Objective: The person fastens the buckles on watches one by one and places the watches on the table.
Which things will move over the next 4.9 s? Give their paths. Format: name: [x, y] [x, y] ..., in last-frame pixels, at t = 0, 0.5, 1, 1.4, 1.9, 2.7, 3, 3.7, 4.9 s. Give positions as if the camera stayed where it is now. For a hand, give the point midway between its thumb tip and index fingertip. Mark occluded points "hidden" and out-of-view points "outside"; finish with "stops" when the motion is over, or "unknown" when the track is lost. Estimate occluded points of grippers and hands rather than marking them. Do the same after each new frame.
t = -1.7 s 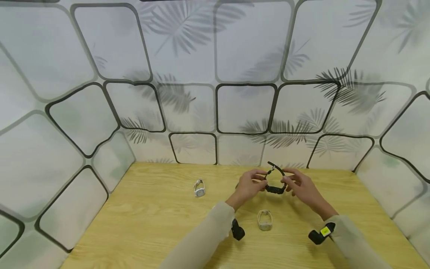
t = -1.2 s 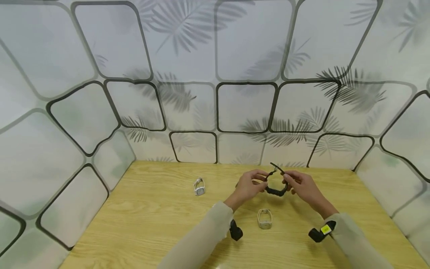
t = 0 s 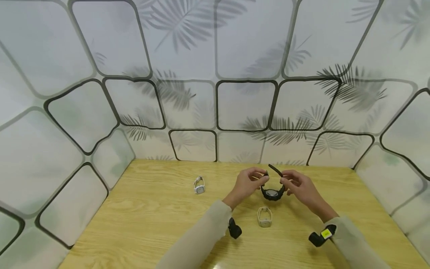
right hand: [280, 176] [280, 178] [278, 181] [277, 182] [276, 184] [273, 186] stops

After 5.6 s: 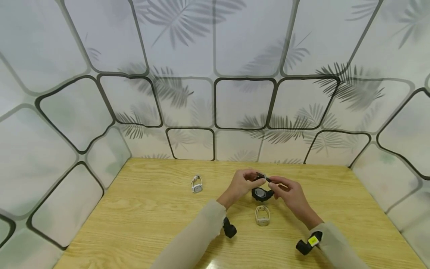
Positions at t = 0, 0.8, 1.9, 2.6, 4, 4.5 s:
right hand: [269, 181] [269, 181] [268, 182] [269, 169] [265, 175] [270, 173]

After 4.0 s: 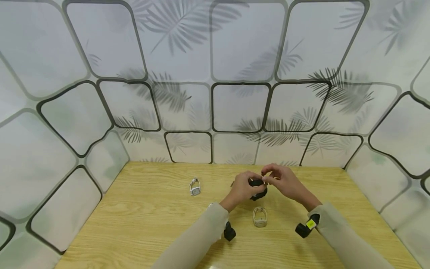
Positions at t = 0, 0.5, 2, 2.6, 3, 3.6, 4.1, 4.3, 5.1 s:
right hand: [261, 176] [266, 174] [273, 173] [270, 172] [268, 173] [270, 174] [271, 173] [269, 174] [259, 183]

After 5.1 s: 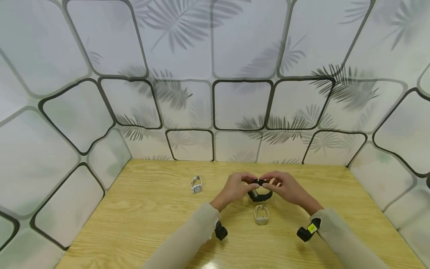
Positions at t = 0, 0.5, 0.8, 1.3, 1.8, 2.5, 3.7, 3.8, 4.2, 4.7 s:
black wristwatch: [260, 191] [260, 192] [259, 190] [259, 190] [259, 190] [258, 191] [263, 186] [264, 185] [264, 186] [268, 182]
right hand: [261, 182] [260, 184] [263, 183] [263, 184] [263, 185] [260, 185] [270, 178] [270, 180] [269, 184] [274, 179]

